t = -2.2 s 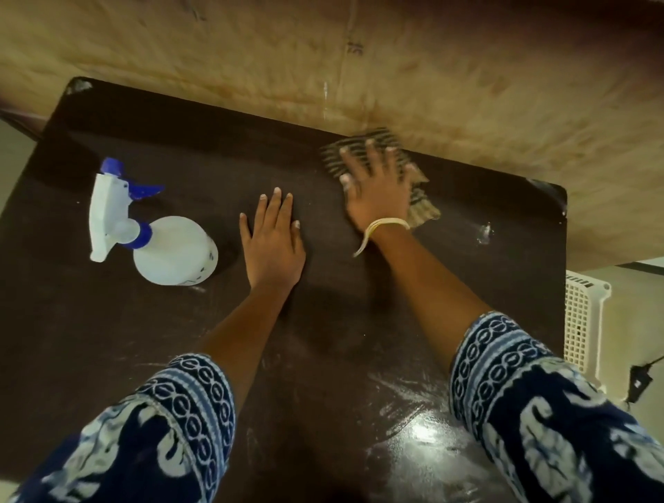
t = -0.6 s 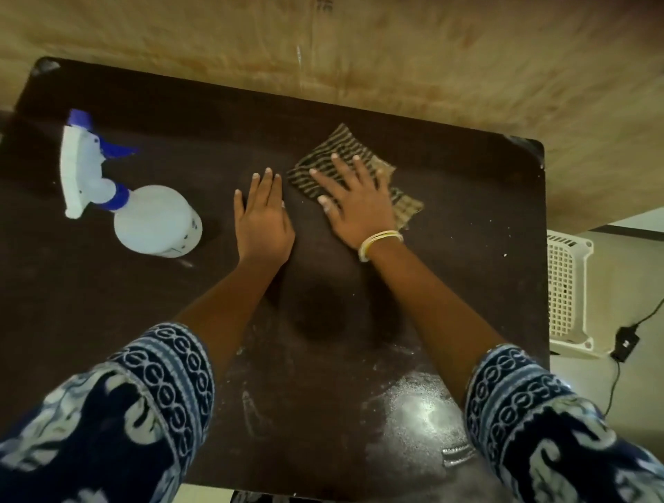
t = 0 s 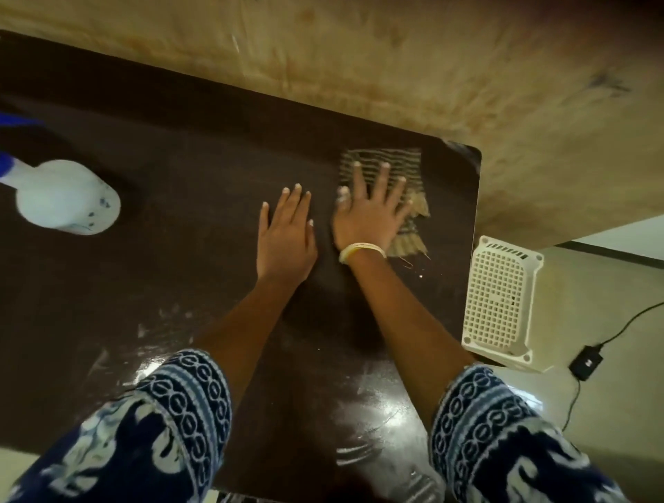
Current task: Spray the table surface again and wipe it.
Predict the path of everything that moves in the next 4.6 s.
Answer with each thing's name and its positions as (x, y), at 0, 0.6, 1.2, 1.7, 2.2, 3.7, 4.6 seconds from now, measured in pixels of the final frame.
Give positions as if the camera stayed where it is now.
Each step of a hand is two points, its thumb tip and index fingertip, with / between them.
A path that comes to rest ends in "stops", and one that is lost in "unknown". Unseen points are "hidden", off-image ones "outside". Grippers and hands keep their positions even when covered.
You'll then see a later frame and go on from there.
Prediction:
brown plaid cloth: (384, 197) (382, 188) (370, 267) (149, 387) (342, 312) (234, 212) (424, 307)
left hand: (308, 222)/(303, 195) (302, 220)/(300, 194) (186, 339)/(189, 307) (64, 428)/(56, 387) (66, 427)/(57, 387) (168, 341)/(163, 311) (196, 378)/(201, 346)
right hand: (347, 192)/(362, 167) (347, 199)/(350, 171) (325, 253)/(346, 229) (122, 437)/(107, 403) (312, 317)/(321, 283) (226, 234)/(215, 208) (398, 317)/(411, 288)

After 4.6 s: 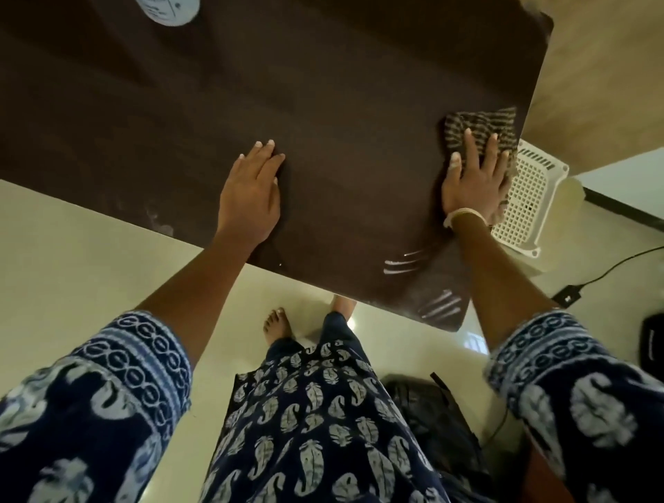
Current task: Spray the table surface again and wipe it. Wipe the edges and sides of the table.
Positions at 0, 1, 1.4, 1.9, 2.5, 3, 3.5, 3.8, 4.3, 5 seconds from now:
brown plaid cloth: (481, 150) (419, 191) (471, 194) (375, 252) (320, 256) (296, 259) (253, 186) (156, 108) (71, 39) (109, 48)
white spray bottle with blue nozzle: (168, 7) (168, 7) (168, 7) (168, 7) (168, 7) (168, 7) (168, 7) (168, 7) outside (191, 142)
left hand: (273, 175)/(275, 154) (289, 239)/(284, 209) (308, 238)/(287, 204) (305, 241)/(286, 205) (273, 275)/(276, 245) (278, 215)/(295, 220) (223, 156)/(246, 151) (110, 91)/(137, 79) outside/(73, 12) outside/(124, 30)
right hand: (456, 157)/(470, 135) (395, 208)/(398, 180) (437, 191)/(456, 170) (361, 269)/(358, 238) (294, 274)/(302, 246) (316, 222)/(295, 224) (279, 162)/(269, 168) (226, 88)/(214, 88) outside (98, 44)/(106, 64)

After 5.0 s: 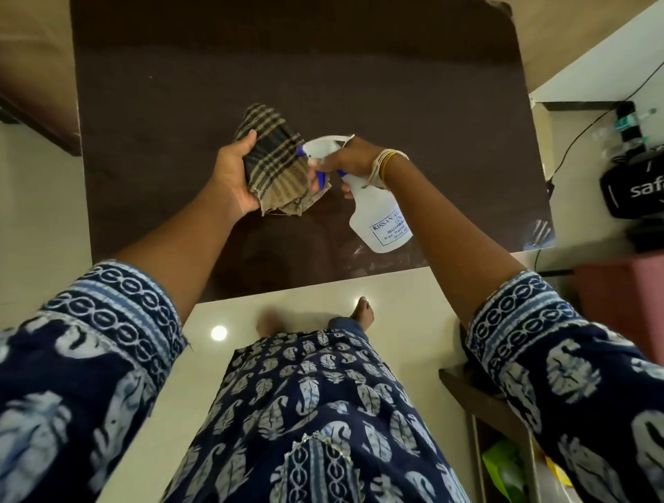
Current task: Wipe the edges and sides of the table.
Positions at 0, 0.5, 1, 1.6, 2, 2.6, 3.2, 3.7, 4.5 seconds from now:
brown plaid cloth: (279, 164) (331, 173) (380, 183) (419, 157) (426, 133) (440, 157) (503, 230) (506, 221) (538, 228)
white spray bottle with blue nozzle: (370, 202) (423, 219) (463, 230) (492, 186) (471, 74) (457, 73) stops
left hand: (259, 136)/(281, 145) (320, 147)/(340, 158) (374, 155)/(384, 168) (414, 129)/(420, 142) (413, 103)/(424, 113) (435, 123)/(444, 137) (474, 205)/(485, 198) (494, 180)/(505, 183) (517, 193)/(525, 180)
right hand: (315, 165)/(320, 176) (365, 174)/(376, 179) (426, 177)/(430, 184) (498, 108)/(485, 111) (494, 16)/(487, 15) (459, 109)/(456, 115) (523, 228)/(519, 229) (482, 214)/(493, 204) (561, 219)/(547, 230)

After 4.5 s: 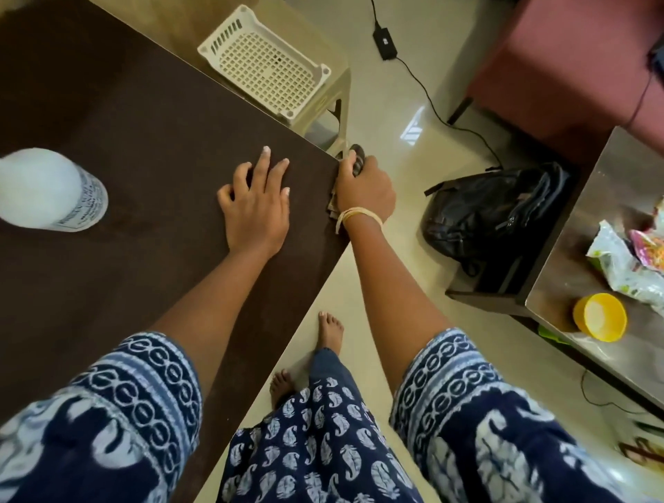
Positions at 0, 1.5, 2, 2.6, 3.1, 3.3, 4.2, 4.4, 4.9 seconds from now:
brown plaid cloth: (348, 187) (302, 296) (356, 210) (351, 201) (364, 193) (348, 182) (281, 142) (241, 121) (182, 78)
left hand: (281, 190)/(276, 162) (293, 195)/(299, 165) (294, 192)/(298, 163) (291, 195)/(289, 165) (258, 142)/(238, 115) (213, 87)/(191, 66) (188, 90)/(167, 71) (179, 94)/(157, 80) (180, 89)/(153, 78)
right hand: (355, 159)/(360, 175) (291, 284)/(331, 266) (346, 209)/(377, 193) (353, 181)/(364, 170) (346, 182)/(333, 158) (330, 174)/(316, 147) (259, 128)/(246, 113) (212, 96)/(204, 95) (148, 45)/(154, 64)

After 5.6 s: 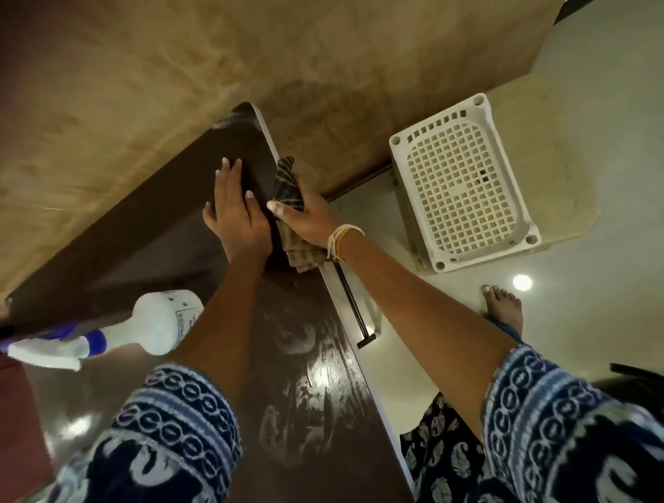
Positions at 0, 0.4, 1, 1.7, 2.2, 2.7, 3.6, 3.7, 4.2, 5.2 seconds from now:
brown plaid cloth: (297, 218) (258, 135) (233, 134) (284, 192) (251, 127) (290, 213) (298, 228) (305, 248) (264, 142) (362, 370)
left hand: (247, 192)/(237, 163) (246, 194)/(235, 164) (243, 195)/(232, 175) (243, 196)/(233, 177) (242, 197)/(232, 177) (243, 197)/(232, 177) (242, 197)/(235, 176) (242, 196)/(233, 175) (239, 195)/(232, 175) (297, 375)/(291, 346)
right hand: (266, 198)/(279, 174) (229, 121)/(246, 101) (184, 144)/(205, 140) (261, 159)/(278, 177) (225, 95)/(245, 102) (266, 184)/(283, 183) (276, 206)/(289, 200) (284, 224)/(298, 216) (239, 120)/(260, 111) (334, 359)/(348, 339)

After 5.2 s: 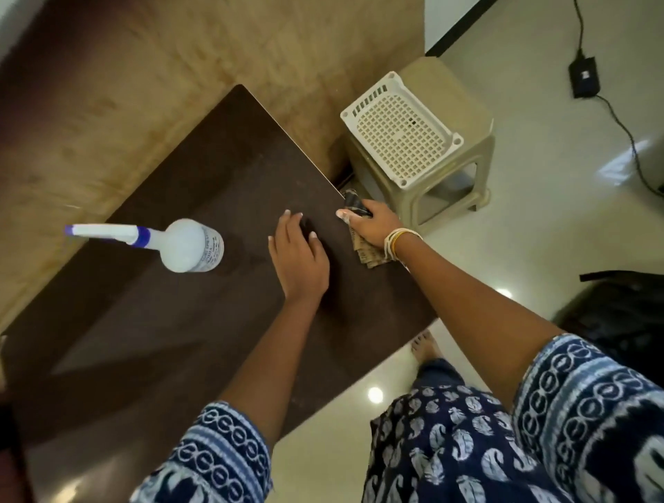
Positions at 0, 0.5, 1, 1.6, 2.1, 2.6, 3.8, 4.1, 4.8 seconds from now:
brown plaid cloth: (363, 228) (429, 284) (364, 280) (267, 167) (222, 125) (215, 132) (186, 159) (221, 121) (184, 163)
left hand: (312, 239)/(302, 220) (342, 304)/(328, 277) (291, 274)/(284, 253) (249, 226)/(241, 213) (241, 197)/(231, 189) (239, 199)/(223, 190) (237, 198)/(222, 190) (239, 199)/(224, 190) (244, 252)/(239, 242)
right hand: (338, 212)/(346, 214) (397, 291)/(412, 263) (345, 320)/(321, 295) (258, 194)/(237, 183) (209, 147)/(194, 137) (170, 140)/(195, 144) (145, 171)/(162, 171) (191, 136)/(196, 127) (152, 186)/(148, 174)

